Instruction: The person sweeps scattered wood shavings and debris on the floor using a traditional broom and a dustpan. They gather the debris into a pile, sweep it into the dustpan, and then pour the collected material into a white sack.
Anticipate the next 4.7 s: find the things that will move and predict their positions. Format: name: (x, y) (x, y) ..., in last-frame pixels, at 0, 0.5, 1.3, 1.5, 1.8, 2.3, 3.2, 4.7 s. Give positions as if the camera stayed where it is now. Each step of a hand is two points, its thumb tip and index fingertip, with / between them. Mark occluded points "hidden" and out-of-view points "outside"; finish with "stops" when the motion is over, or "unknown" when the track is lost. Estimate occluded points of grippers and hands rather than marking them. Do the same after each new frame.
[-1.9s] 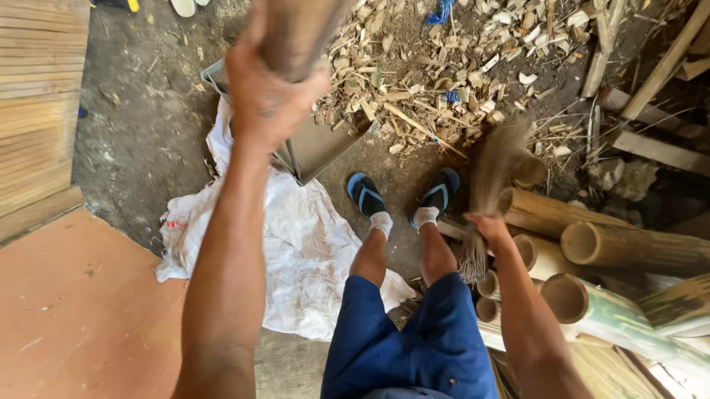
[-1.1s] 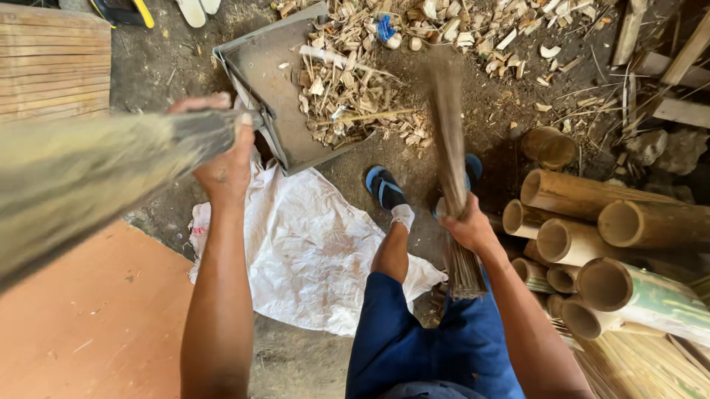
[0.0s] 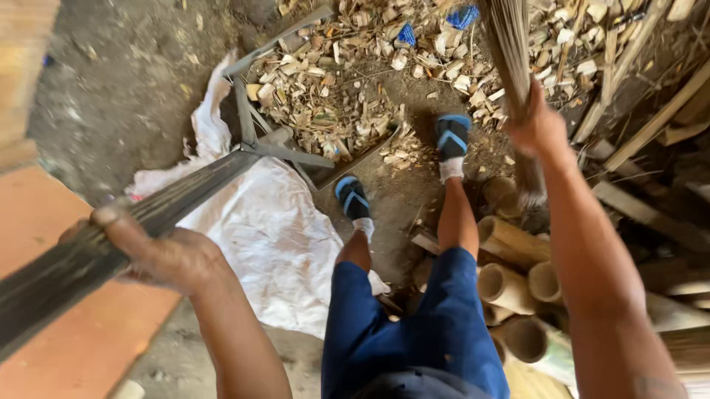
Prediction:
stick broom: (516, 78) (424, 43) (430, 83) (445, 179) (389, 169) (387, 226) (285, 338) (303, 301)
metal dustpan with long bamboo handle: (311, 111) (316, 53) (294, 67) (211, 173) (293, 144) (265, 298) outside outside
left hand: (120, 211)/(86, 224) (235, 133)/(205, 152) (309, 152)/(283, 153) (303, 154)/(277, 156) (249, 196)/(230, 199) (279, 364)/(273, 363) outside outside
right hand: (512, 122)/(539, 78) (467, 111)/(441, 76) (456, 141)/(454, 105) (420, 183)/(422, 154) (413, 206)/(412, 162) (429, 265)/(410, 213) (313, 359)/(290, 314) (332, 328)/(322, 285)

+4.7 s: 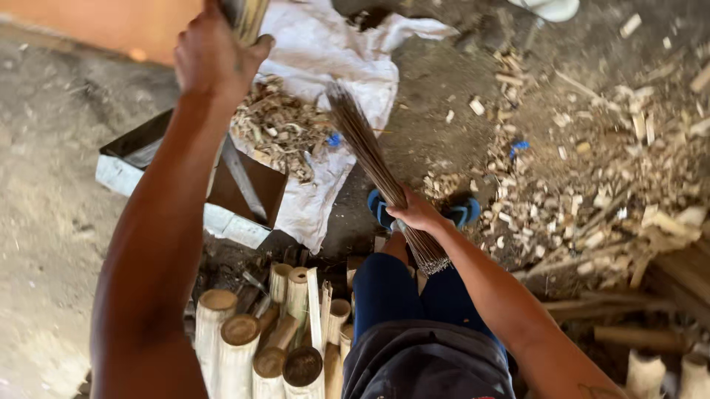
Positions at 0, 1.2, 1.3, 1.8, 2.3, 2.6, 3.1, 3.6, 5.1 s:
stick broom: (383, 177) (517, 159) (518, 137) (488, 29) (507, 68) (515, 107) (569, 212) (494, 178) (474, 154)
metal dustpan with long bamboo handle: (216, 183) (560, 73) (558, 58) outside (565, 8) (578, 41) (614, 98) (563, 114) (547, 104)
left hand: (271, 44)/(223, 13) (529, 49)/(529, 32) (520, 46)/(523, 24) outside outside (536, 24)/outside (568, 87)/(586, 62) (538, 92)/(552, 71) (504, 87)/(524, 71)
right hand: (389, 209)/(399, 183) (516, 171)/(507, 171) (517, 160)/(509, 159) (484, 57)/(480, 63) (496, 93)/(492, 101) (508, 128)/(504, 132) (551, 231)/(553, 231) (464, 191)/(475, 194) (448, 186)/(457, 179)

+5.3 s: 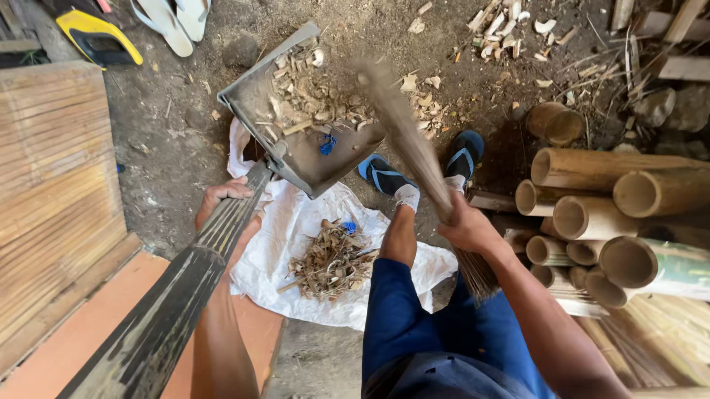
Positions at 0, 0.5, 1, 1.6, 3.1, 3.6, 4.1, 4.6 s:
stick broom: (427, 172) (369, 162) (369, 168) (364, 150) (602, 131) (561, 107) (473, 105) (483, 85)
metal dustpan with long bamboo handle: (302, 113) (323, 87) (336, 82) (322, 93) (424, 51) (416, 43) (391, 52) (370, 85)
left hand: (258, 214)/(240, 195) (279, 155)/(270, 129) (279, 156)/(271, 122) (277, 134)/(255, 115) (356, 84)/(333, 69) (348, 98)/(328, 86) (318, 102)/(295, 98) (322, 129)/(301, 133)
right hand: (441, 224)/(450, 186) (379, 216)/(393, 180) (359, 202)/(374, 185) (358, 195)/(377, 174) (585, 161)/(597, 143) (560, 148)/(576, 114) (501, 150)/(501, 113) (529, 113)/(505, 74)

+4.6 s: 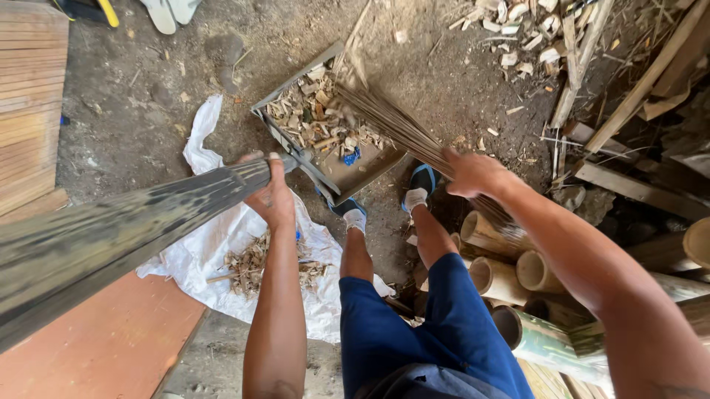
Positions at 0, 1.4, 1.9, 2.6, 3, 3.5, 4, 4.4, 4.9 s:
stick broom: (427, 150) (295, 299) (252, 327) (219, 335) (244, 309) (262, 351) (348, 188) (502, 90) outside
metal dustpan with long bamboo handle: (327, 127) outside outside outside outside outside outside outside outside
left hand: (274, 155)/(254, 154) outside outside outside outside outside outside outside outside
right hand: (456, 185)/(447, 146) (337, 333)/(313, 287) (277, 349)/(255, 315) (247, 359)/(234, 330) (249, 329)/(254, 309) (278, 361)/(294, 336) (370, 236)/(382, 200) (488, 145)/(518, 130) (513, 26)/outside

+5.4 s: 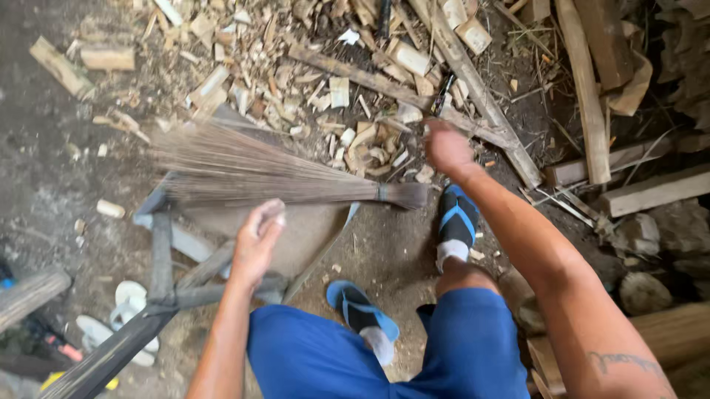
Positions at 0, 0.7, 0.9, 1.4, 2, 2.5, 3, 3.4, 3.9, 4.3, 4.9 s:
thin flat bamboo slat: (399, 93) (379, 99) (368, 67) (579, 121) outside stops
long thick wooden stick: (472, 78) (472, 78) (472, 78) (472, 78) (472, 78) (472, 78) (452, 60) (451, 69) (427, 119) (422, 74) outside
left hand: (279, 222)/(277, 204) (402, 146)/(394, 141) (428, 141)/(426, 136) (314, 86)/(317, 74) (460, 140)/(471, 152) (503, 205)/(510, 191) (450, 193)/(450, 184) (444, 161)/(441, 151) (444, 118)/(437, 119) (482, 185)/(473, 170) (688, 229)/outside
right hand: (433, 140)/(428, 124) (472, 163)/(471, 155) (476, 178)/(478, 166) (510, 233)/(506, 240) (578, 157)/(562, 147) (589, 193)/(583, 190) (516, 160)/(527, 152) (517, 192)/(522, 184) (507, 281)/(507, 273) (525, 282)/(543, 276) (563, 215)/(574, 212)

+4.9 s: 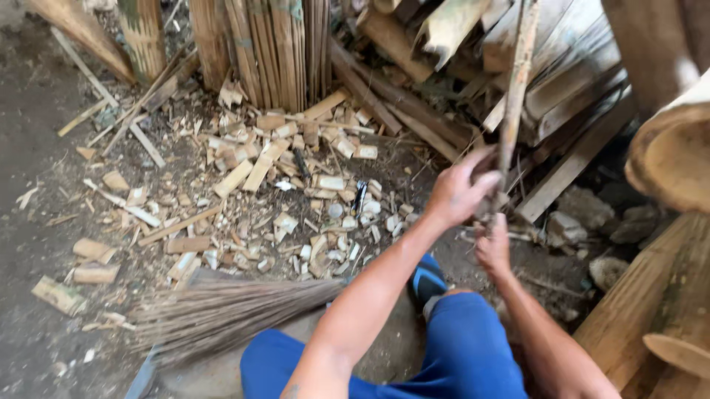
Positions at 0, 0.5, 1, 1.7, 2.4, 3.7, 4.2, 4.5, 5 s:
stick broom: (244, 313) (244, 313) (256, 304) (258, 305) (246, 298) (439, 251) (427, 225) (373, 273) (377, 347)
metal dustpan with long bamboo handle: (227, 349) (227, 349) (227, 349) (227, 349) (227, 349) (227, 349) (227, 350) (226, 365) (227, 389)
long thick wooden stick: (515, 100) (408, 73) (404, 72) (403, 76) hidden hidden hidden hidden hidden
left hand: (497, 173)/(494, 149) (355, 223)/(351, 214) (347, 263)/(344, 259) (357, 282)/(349, 266) (344, 278)/(357, 267) outside outside outside outside
right hand: (479, 224)/(484, 219) (383, 145)/(390, 144) (388, 88)/(417, 76) (395, 82)/(407, 69) (374, 169)/(372, 166) (471, 324)/(482, 278) (486, 284)/(486, 247) (429, 333)/(424, 290) (478, 396)/(458, 339)

